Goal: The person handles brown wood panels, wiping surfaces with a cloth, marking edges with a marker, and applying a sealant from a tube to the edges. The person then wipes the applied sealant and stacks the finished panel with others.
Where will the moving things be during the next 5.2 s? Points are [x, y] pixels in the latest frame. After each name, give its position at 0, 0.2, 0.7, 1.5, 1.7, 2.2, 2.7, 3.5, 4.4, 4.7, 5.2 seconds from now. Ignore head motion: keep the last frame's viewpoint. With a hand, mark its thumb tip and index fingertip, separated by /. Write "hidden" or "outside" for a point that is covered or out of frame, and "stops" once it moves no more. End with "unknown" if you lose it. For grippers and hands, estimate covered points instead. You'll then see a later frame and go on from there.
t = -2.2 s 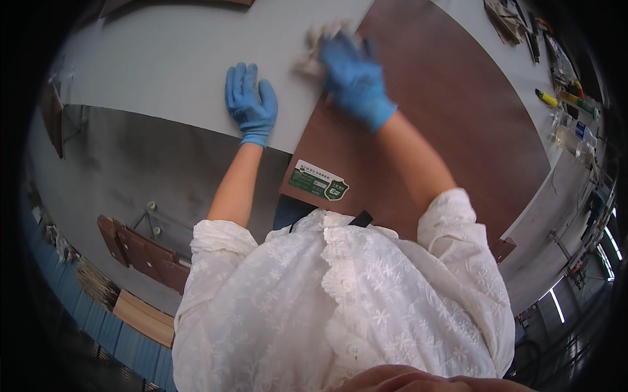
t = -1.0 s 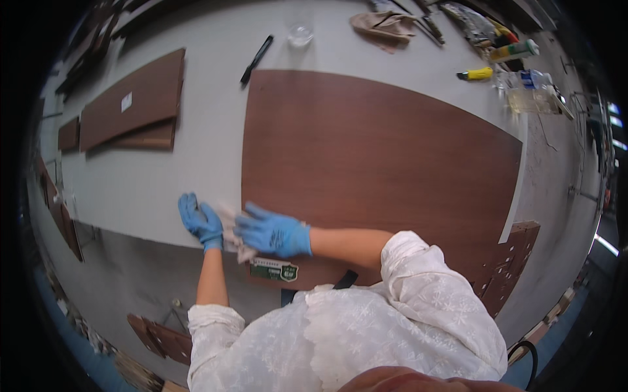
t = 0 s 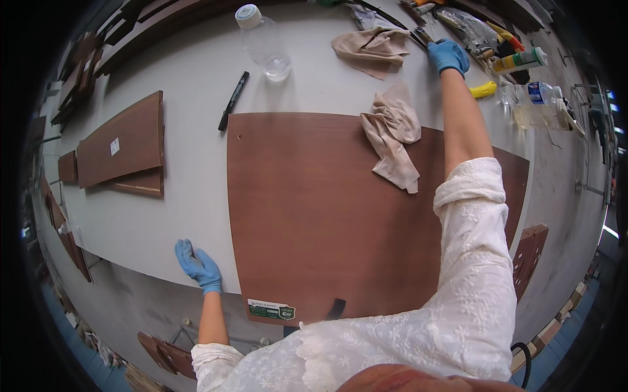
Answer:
brown sealant tube: [422, 37] [425, 36] [428, 40] [428, 49] [427, 49] [369, 106] [213, 278] [217, 277] [227, 260] [231, 247] [233, 234]
left hand: [196, 249]/[187, 242] [196, 250]/[187, 242] [197, 249]/[188, 240] [198, 247]/[188, 238] [197, 248]/[188, 238] [203, 240]/[193, 231] [193, 277]/[221, 254] [198, 279]/[217, 258] [225, 262]/[221, 248] [230, 252]/[229, 239] [232, 238]/[231, 226]
right hand: [432, 43]/[439, 45] [433, 44]/[440, 44] [435, 47]/[440, 43] [433, 58]/[437, 56] [430, 59]/[437, 59] [351, 101]/[358, 99] [228, 277]/[225, 277] [222, 284]/[224, 279] [275, 254]/[271, 253] stops

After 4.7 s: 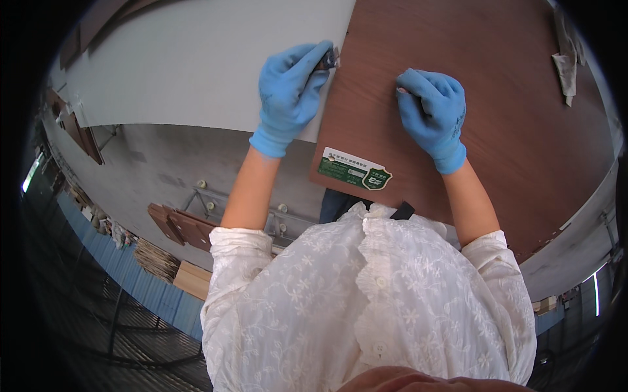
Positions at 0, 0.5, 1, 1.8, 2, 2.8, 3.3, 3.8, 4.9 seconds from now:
brown sealant tube: [328, 61] [336, 42] [338, 43] [336, 47] [339, 42] [346, 42] [324, 52] [301, 64] [326, 88]
left hand: [320, 71]/[330, 47] [327, 51]/[341, 27] [327, 52]/[340, 28] [320, 60]/[334, 34] [327, 56]/[338, 30] [323, 58]/[343, 34] [325, 57]/[339, 32] [298, 79]/[297, 54] [303, 77]/[332, 53]
right hand: [403, 89]/[403, 85] [401, 92]/[403, 85] [401, 92]/[401, 86] [400, 90]/[402, 85] [400, 90]/[402, 85] [394, 79]/[385, 58] [373, 54]/[358, 36] [390, 66]/[368, 45] [364, 101]/[355, 85]

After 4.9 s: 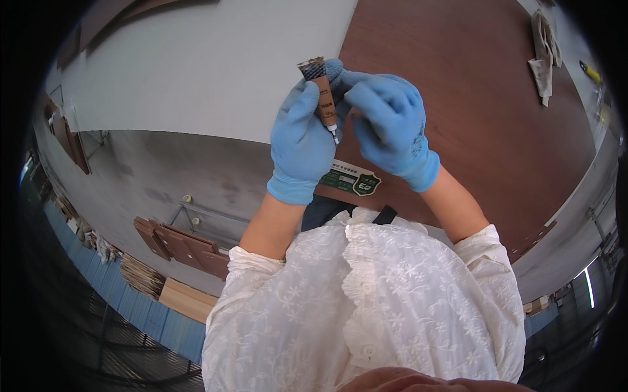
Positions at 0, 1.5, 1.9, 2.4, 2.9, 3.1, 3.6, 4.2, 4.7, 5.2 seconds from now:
brown sealant tube: [323, 98] [311, 111] [298, 88] [324, 89] [264, 77] [267, 78] [269, 80] [271, 79] [274, 74] [313, 48]
left hand: [303, 87]/[328, 65] [280, 117]/[306, 86] [269, 91]/[281, 77] [286, 87]/[297, 72] [242, 83]/[253, 69] [243, 85]/[253, 72] [241, 92]/[250, 80] [243, 89]/[252, 78] [255, 78]/[260, 71] [497, 21]/outside
right hand: [357, 110]/[351, 94] [458, 71]/[428, 49] [549, 102]/[538, 59] [519, 113]/[504, 51] unknown

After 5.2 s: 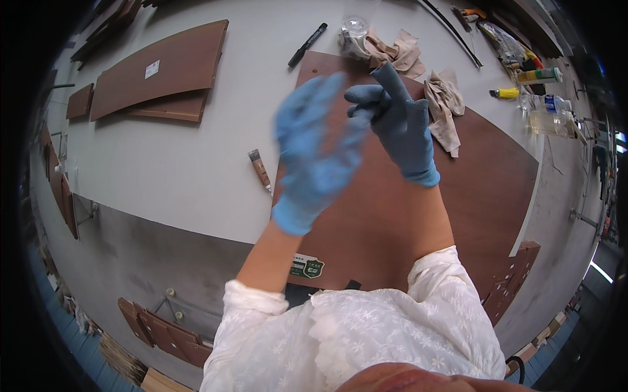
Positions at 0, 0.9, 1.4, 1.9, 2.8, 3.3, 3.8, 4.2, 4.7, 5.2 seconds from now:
brown sealant tube: [260, 171] [260, 171] [260, 171] [260, 171] [260, 171] [265, 156] [272, 170] [280, 167] [278, 164] [274, 185]
small stained whitish rag: [353, 45] [361, 32] [419, 90] [365, 131] [330, 207] [439, 65] stops
left hand: [351, 127]/[331, 95] [374, 40]/[365, 41] [419, 107]/[424, 96] [322, 151]/[332, 122] [283, 259]/[283, 234] [270, 161]/[252, 147] [270, 182]/[269, 163] [280, 179]/[280, 164] [275, 172]/[277, 162] [271, 192]/[273, 182]
right hand: [423, 101]/[381, 62] [464, 113]/[427, 85] [478, 143]/[400, 105] [372, 230]/[305, 210] [332, 212]/[325, 201] [357, 144]/[374, 128] [353, 151]/[363, 139] stops

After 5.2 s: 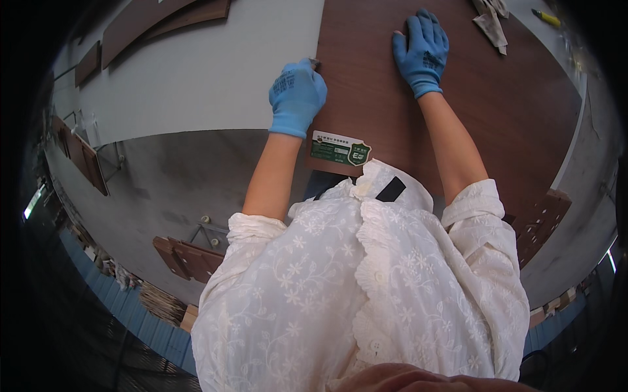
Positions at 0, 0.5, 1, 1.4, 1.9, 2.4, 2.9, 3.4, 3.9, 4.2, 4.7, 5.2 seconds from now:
large beige wiping cloth: [492, 20] [492, 20] [492, 20] [492, 20] [492, 20] [492, 20] [492, 20] [492, 20] [492, 20] outside outside [399, 95]
brown sealant tube: [314, 64] [315, 66] [310, 51] [318, 63] [327, 57] [322, 44] [289, 44] outside outside outside outside hidden
left hand: [311, 71]/[312, 64] [314, 68]/[315, 59] [302, 53]/[310, 54] [316, 71]/[314, 58] [320, 63]/[325, 53] [312, 43]/[317, 41] [281, 45]/[287, 42] outside [292, 51]/[268, 35] [310, 90]/[284, 75] [305, 88]/[285, 73] [305, 90]/[288, 77]

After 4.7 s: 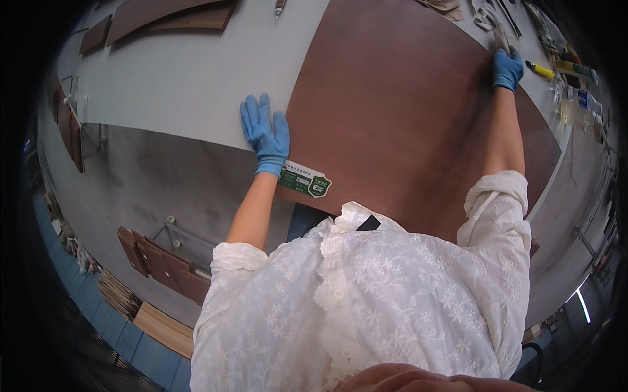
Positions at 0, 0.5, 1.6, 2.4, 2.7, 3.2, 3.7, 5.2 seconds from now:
large beige wiping cloth: [503, 41] [363, 138] [321, 115] [318, 116] [317, 114] [323, 107] [321, 110] [326, 96]
left hand: [281, 114]/[265, 96] [280, 116]/[267, 100] [291, 157]/[276, 145] [292, 158]/[277, 145] [291, 158]/[277, 145] [292, 157]/[277, 145] [291, 157]/[277, 145] [284, 155]/[270, 141]
right hand: [500, 44]/[509, 42] [354, 168]/[355, 150] [321, 79]/[326, 70] [319, 80]/[323, 72] [320, 76]/[323, 67] [325, 68]/[328, 57] [325, 67]/[326, 60] [293, 107]/[301, 88]

